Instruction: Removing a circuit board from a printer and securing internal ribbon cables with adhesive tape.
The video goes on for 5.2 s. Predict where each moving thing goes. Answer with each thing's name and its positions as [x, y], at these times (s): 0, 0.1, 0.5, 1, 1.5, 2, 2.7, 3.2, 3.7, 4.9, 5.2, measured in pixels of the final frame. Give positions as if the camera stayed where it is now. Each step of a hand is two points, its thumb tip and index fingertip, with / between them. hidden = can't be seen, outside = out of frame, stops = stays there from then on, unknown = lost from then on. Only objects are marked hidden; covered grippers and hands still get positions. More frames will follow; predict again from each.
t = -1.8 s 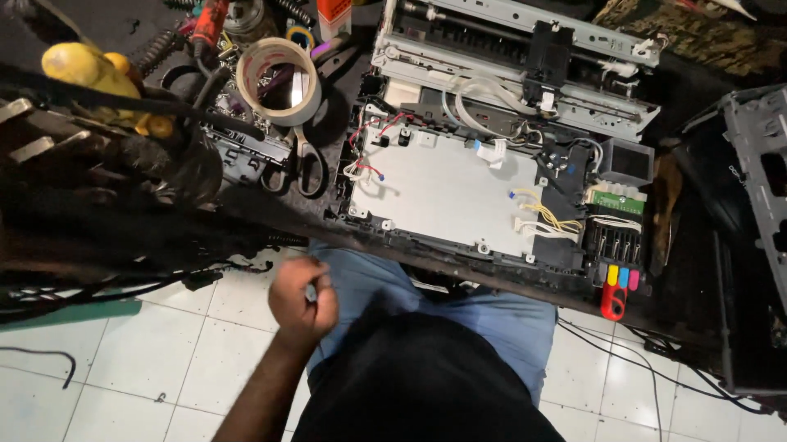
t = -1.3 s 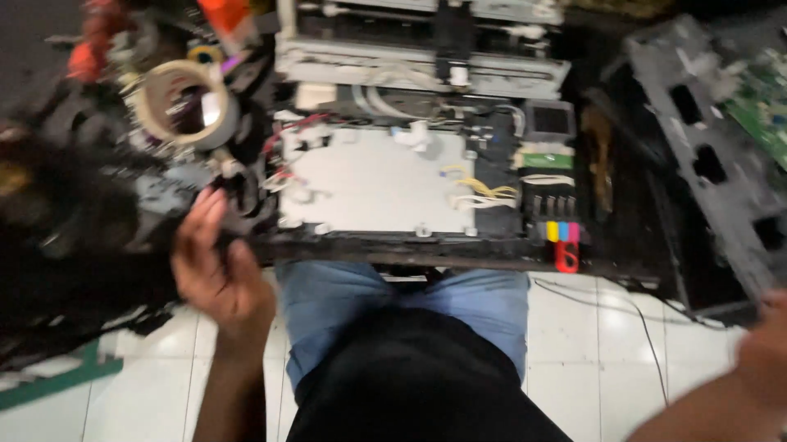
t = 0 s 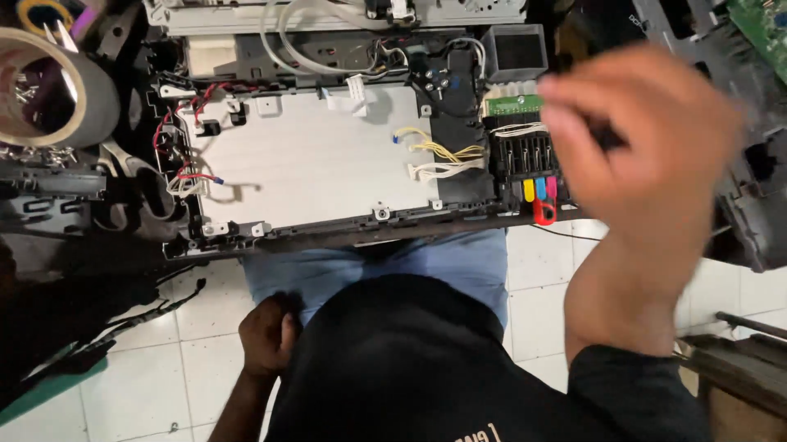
right hand: [551, 97]/[545, 90] [521, 64]/[515, 58] [459, 80]/[447, 63] [445, 90]/[439, 79] [455, 81]/[445, 74] [445, 78]/[432, 64] [457, 72]/[445, 64] [477, 75]/[468, 57] [468, 79]/[461, 63] [450, 85]/[438, 69] [451, 81]/[442, 75]

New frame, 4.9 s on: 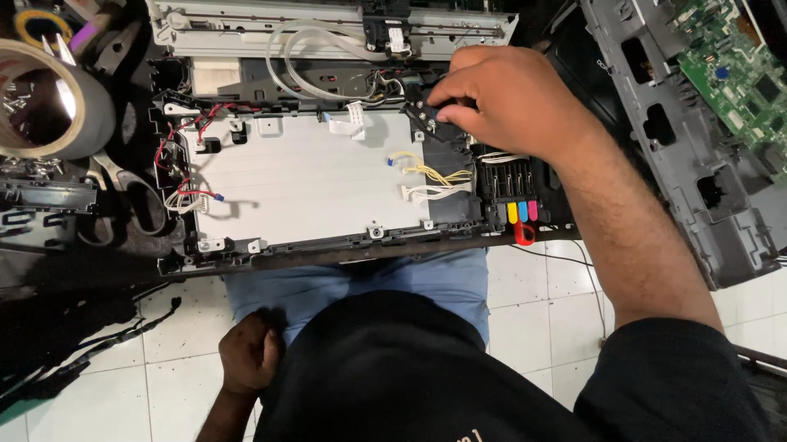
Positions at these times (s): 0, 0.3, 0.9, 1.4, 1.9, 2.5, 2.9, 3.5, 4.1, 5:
narrow white ribbon cable with blue tip: [333, 122] [333, 122] [333, 122] hidden hidden [377, 113] [377, 92] [382, 104] [383, 113] [378, 121]
left hand: [270, 333]/[274, 331] [269, 333]/[274, 320] [291, 350]/[297, 345] [316, 155]/[382, 126] [357, 119]/[357, 129] [377, 122]/[380, 109] [375, 104]/[371, 98] [368, 115]/[369, 116] [373, 118]/[369, 122] [364, 118]/[362, 133]
right hand: [442, 114]/[431, 99] [443, 111]/[435, 105] [521, 146]/[519, 155] [501, 249]/[515, 256] [513, 239]/[520, 231] [490, 199]/[506, 176] [446, 132]/[446, 125] [389, 110]/[384, 94] [389, 117]/[389, 118] [387, 135]/[388, 111]

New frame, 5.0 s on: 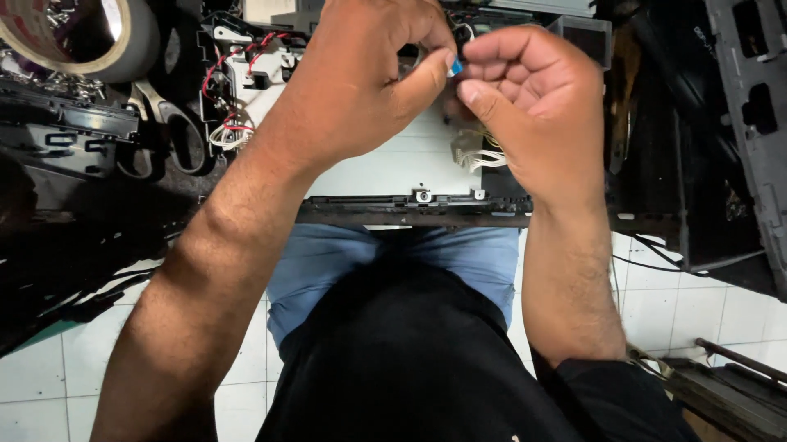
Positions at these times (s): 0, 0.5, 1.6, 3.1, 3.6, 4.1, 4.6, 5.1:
narrow white ribbon cable with blue tip: [454, 66] [454, 66] [448, 50] stops
left hand: [446, 57]/[441, 75] [442, 57]/[440, 71] [437, 43]/[438, 60] [439, 58]/[432, 59] [427, 48]/[432, 58] [418, 49]/[431, 61] [425, 55]/[428, 64] [428, 51]/[432, 60]
right hand: [461, 84]/[468, 55] [463, 64]/[466, 52] [453, 71]/[462, 40] [458, 47]/[463, 49] [457, 48]/[467, 42] stops

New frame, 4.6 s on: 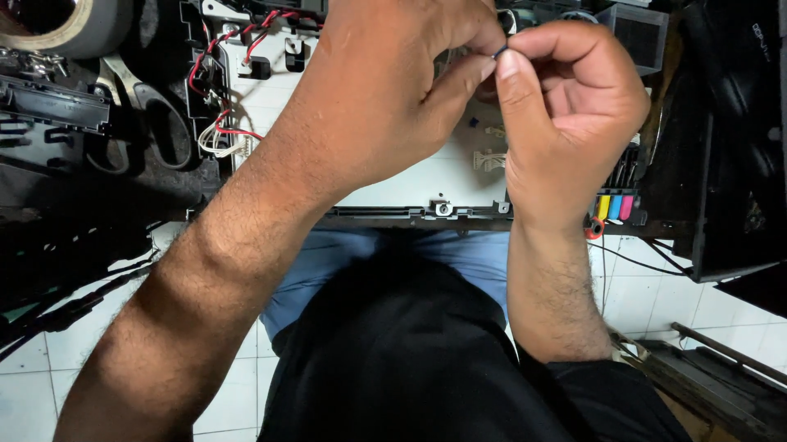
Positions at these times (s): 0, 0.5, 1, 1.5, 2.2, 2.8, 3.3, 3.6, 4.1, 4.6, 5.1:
narrow white ribbon cable with blue tip: [499, 53] [498, 50] [500, 44] [476, 27] [441, 24] stops
wider white ribbon cable with printed text: hidden hidden hidden [471, 57] [453, 63] [459, 60] [461, 59] stops
left hand: [475, 60]/[478, 72] [481, 56]/[485, 67] [486, 47]/[493, 61] [444, 48]/[451, 49] [433, 65]/[431, 98] [438, 75]/[432, 102] [442, 87]/[443, 99] [445, 84]/[447, 94] [447, 80]/[446, 93] [454, 81]/[450, 97] [455, 80]/[456, 80]
right hand: [512, 51]/[517, 46] [506, 51]/[515, 42] [506, 58]/[516, 42] [503, 52]/[501, 60] [474, 89]/[475, 81] [454, 70]/[471, 39] [461, 67]/[480, 32] [460, 66]/[479, 37] [462, 69]/[481, 40] [465, 65]/[484, 42] [464, 64]/[478, 39]

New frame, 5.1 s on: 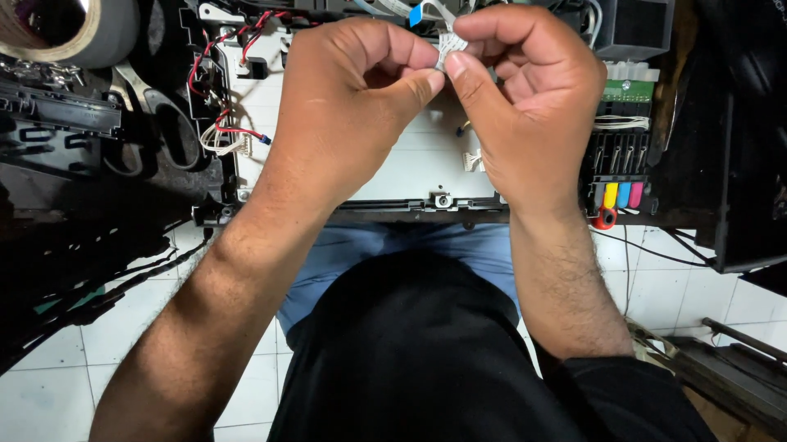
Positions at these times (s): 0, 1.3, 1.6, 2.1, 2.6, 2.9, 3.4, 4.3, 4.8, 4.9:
left hand: [444, 71]/[444, 71] [442, 71]/[447, 66] [445, 67]/[447, 66] [443, 69]/[441, 60] [433, 52]/[443, 66] [426, 54]/[433, 74] [426, 56]/[430, 84] [429, 55]/[433, 82] [422, 71]/[439, 65] [426, 72]/[441, 64]
right hand: [451, 54]/[462, 28] [447, 53]/[463, 29] [450, 52]/[464, 28] [448, 54]/[463, 31] [449, 53]/[461, 29] [455, 57]/[465, 27] [446, 59]/[468, 20] [440, 68]/[466, 26] [452, 67]/[490, 13] [451, 67]/[491, 9]

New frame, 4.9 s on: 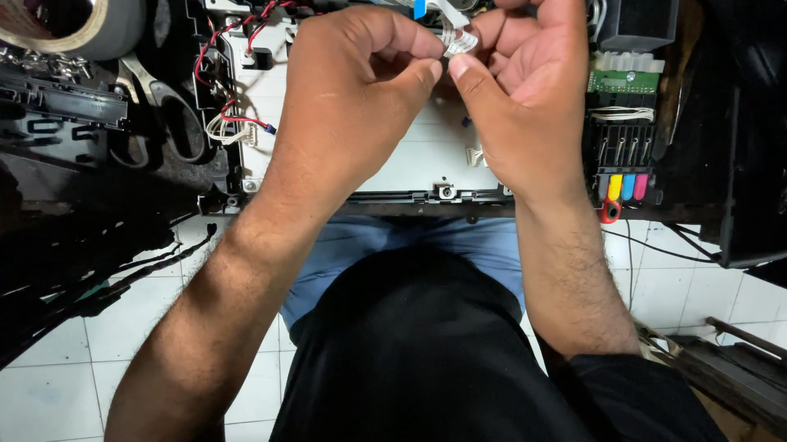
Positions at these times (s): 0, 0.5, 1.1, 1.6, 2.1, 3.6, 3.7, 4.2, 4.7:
roll of white adhesive tape: [66, 16] [66, 16] [66, 16] [66, 16] [66, 16] [66, 16] [66, 16] outside outside
wider white ribbon cable with printed text: [459, 43] [452, 47] [453, 49] [434, 42] [451, 44] stops
left hand: [431, 61]/[446, 53] [426, 59]/[432, 78] [425, 63]/[430, 83] [409, 65]/[415, 85] [366, 94]/[380, 119] [107, 181]/[85, 122] [113, 160]/[83, 96] [128, 70]/outside [80, 23]/outside
right hand: [456, 57]/outside [451, 63]/[494, 10] [451, 62]/[502, 22] [466, 59]/[479, 15] [470, 64]/[475, 47] [393, 143]/[400, 158] [396, 141]/[405, 158] [402, 139]/[397, 143] [471, 162]/[468, 155]

